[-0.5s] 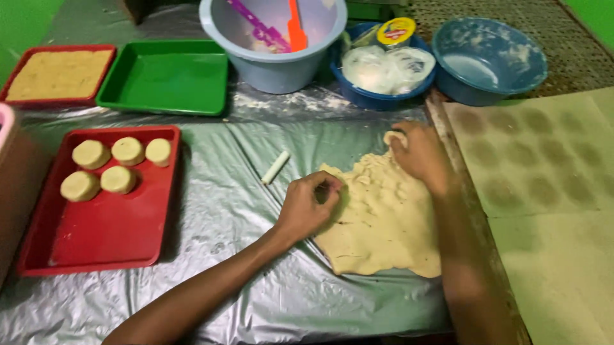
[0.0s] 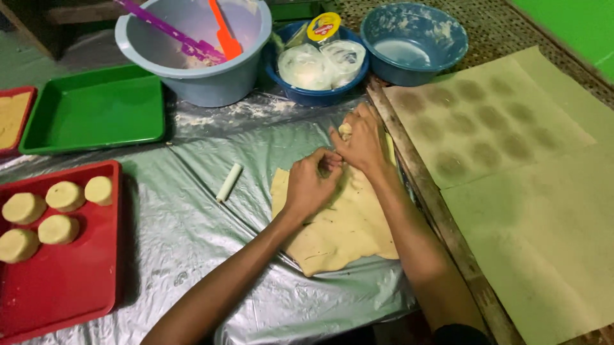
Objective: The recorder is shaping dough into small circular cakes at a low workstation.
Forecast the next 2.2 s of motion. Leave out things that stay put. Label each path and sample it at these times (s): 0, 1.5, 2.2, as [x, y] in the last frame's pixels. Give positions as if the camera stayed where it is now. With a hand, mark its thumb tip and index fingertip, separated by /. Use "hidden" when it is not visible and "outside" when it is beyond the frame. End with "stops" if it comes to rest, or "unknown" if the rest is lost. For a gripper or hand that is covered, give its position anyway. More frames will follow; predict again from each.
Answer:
small lump of dough scraps: [346, 130] [373, 122] [375, 134]
left hand: [338, 169]/[339, 164] [357, 193]/[351, 171] [347, 174]/[348, 164]
right hand: [331, 131]/[344, 128] [356, 100]/[367, 123] [383, 90]/[384, 112]

